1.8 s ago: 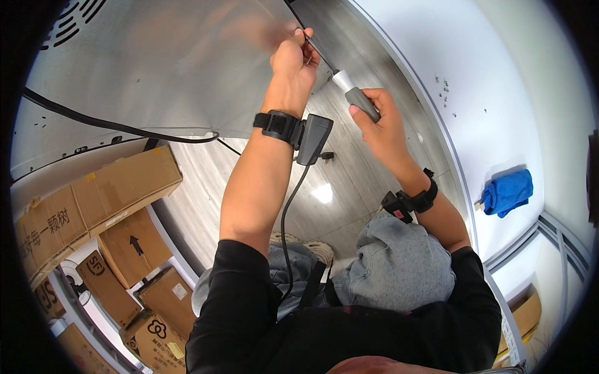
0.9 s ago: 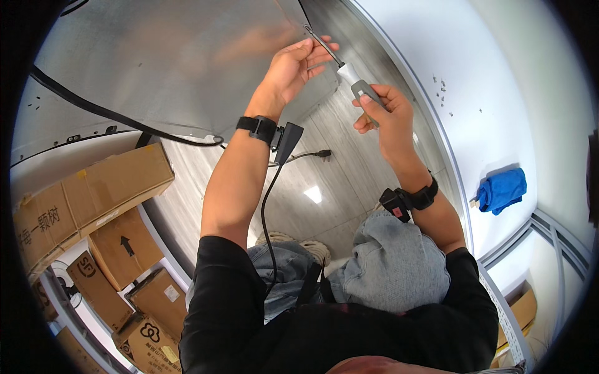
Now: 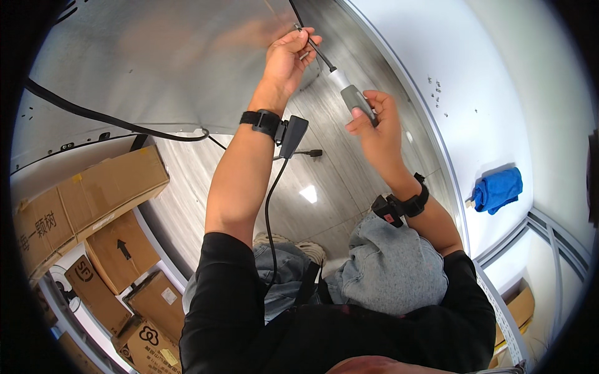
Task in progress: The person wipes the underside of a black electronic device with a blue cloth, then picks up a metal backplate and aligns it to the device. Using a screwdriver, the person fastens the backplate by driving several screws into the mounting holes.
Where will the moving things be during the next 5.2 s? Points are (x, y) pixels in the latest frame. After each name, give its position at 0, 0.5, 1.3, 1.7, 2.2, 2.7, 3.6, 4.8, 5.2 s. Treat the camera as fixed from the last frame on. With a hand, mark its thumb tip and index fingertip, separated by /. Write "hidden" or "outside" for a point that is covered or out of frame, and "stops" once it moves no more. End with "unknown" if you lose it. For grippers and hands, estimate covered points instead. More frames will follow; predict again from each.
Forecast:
gray and white screwdriver: (340, 79) (339, 77) (334, 78) (336, 79) (328, 83) (337, 76) (338, 74) (332, 77) (331, 79)
right hand: (356, 109)/(365, 95) (351, 113)/(371, 92) (341, 112)/(354, 105) (340, 113)/(361, 96) (331, 122)/(349, 99) (348, 107)/(361, 92) (352, 100)/(353, 99) (337, 111)/(353, 90) (336, 112)/(352, 92)

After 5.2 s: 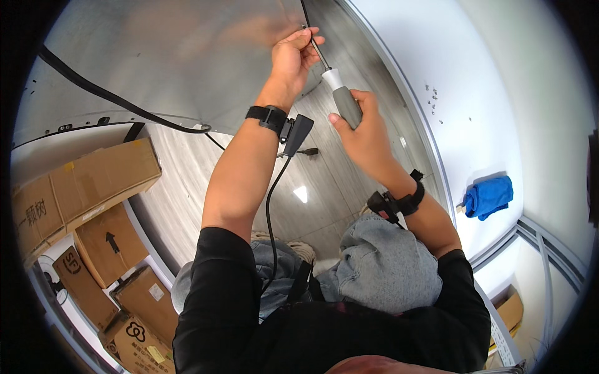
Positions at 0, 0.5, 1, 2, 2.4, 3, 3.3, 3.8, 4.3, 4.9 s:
gray and white screwdriver: (333, 80) (340, 74) (339, 73) (292, 115) (285, 130) (327, 146) (349, 172) (316, 193) (266, 168) (178, 164)
small metal screw: hidden hidden hidden hidden (212, 139) (210, 136) (209, 134) (209, 134) (213, 135) (107, 153)
left hand: (305, 30)/(316, 30) (306, 30)/(319, 28) (307, 30)/(319, 27) (227, 149)/(226, 149) (217, 137)/(218, 132) (232, 149)/(238, 145) (212, 146)/(212, 143) (218, 131)/(216, 132) (216, 130)/(218, 129) (115, 145)/(118, 139)
right hand: (337, 112)/(353, 94) (344, 110)/(349, 94) (347, 115)/(342, 99) (305, 157)/(298, 136) (294, 170)/(275, 142) (343, 174)/(335, 164) (371, 186)/(366, 177) (331, 209)/(329, 198) (279, 193)/(279, 180) (209, 185)/(197, 158)

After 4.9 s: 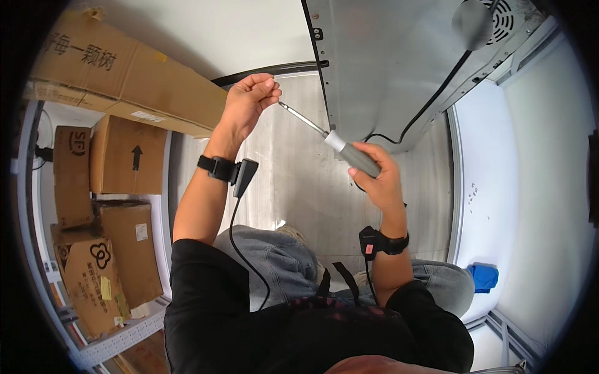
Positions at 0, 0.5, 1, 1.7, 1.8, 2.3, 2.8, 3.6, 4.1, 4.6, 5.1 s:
gray and white screwdriver: (333, 140) (362, 143) (359, 142) (358, 139) (363, 134) (356, 129) (353, 126) (351, 122) (350, 122) (340, 123) (338, 121)
small metal screw: (274, 79) (296, 89) (293, 93) (304, 88) (315, 78) (323, 57) (323, 53) (308, 54) (297, 56) (288, 62) (282, 61)
left hand: (268, 80)/(273, 78) (283, 89)/(289, 79) (286, 95)/(290, 84) (296, 87)/(303, 81) (306, 76)/(314, 71) (321, 60)/(332, 58) (321, 56)/(332, 56) (331, 65)/(350, 67) (340, 62)/(348, 70) stops
right hand: (351, 171)/(355, 147) (383, 173)/(388, 150) (380, 173)/(386, 150) (376, 172)/(387, 152) (377, 171)/(390, 153) (358, 170)/(376, 157) (355, 168)/(373, 155) (345, 174)/(372, 157) (342, 176)/(364, 164) (332, 171)/(346, 158) (327, 176)/(340, 157)

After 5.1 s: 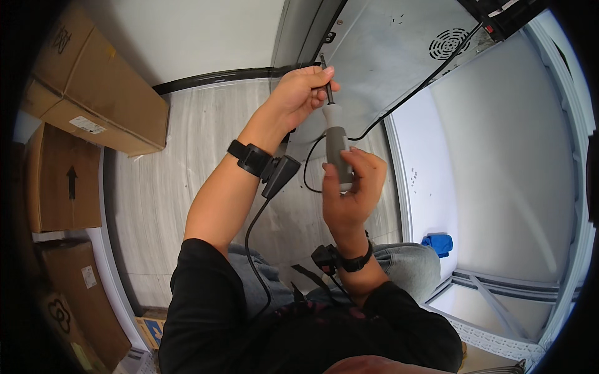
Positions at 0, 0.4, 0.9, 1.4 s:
right hand: (329, 168)/(349, 146) (329, 167)/(361, 144) (330, 160)/(358, 133) (322, 164)/(354, 135)

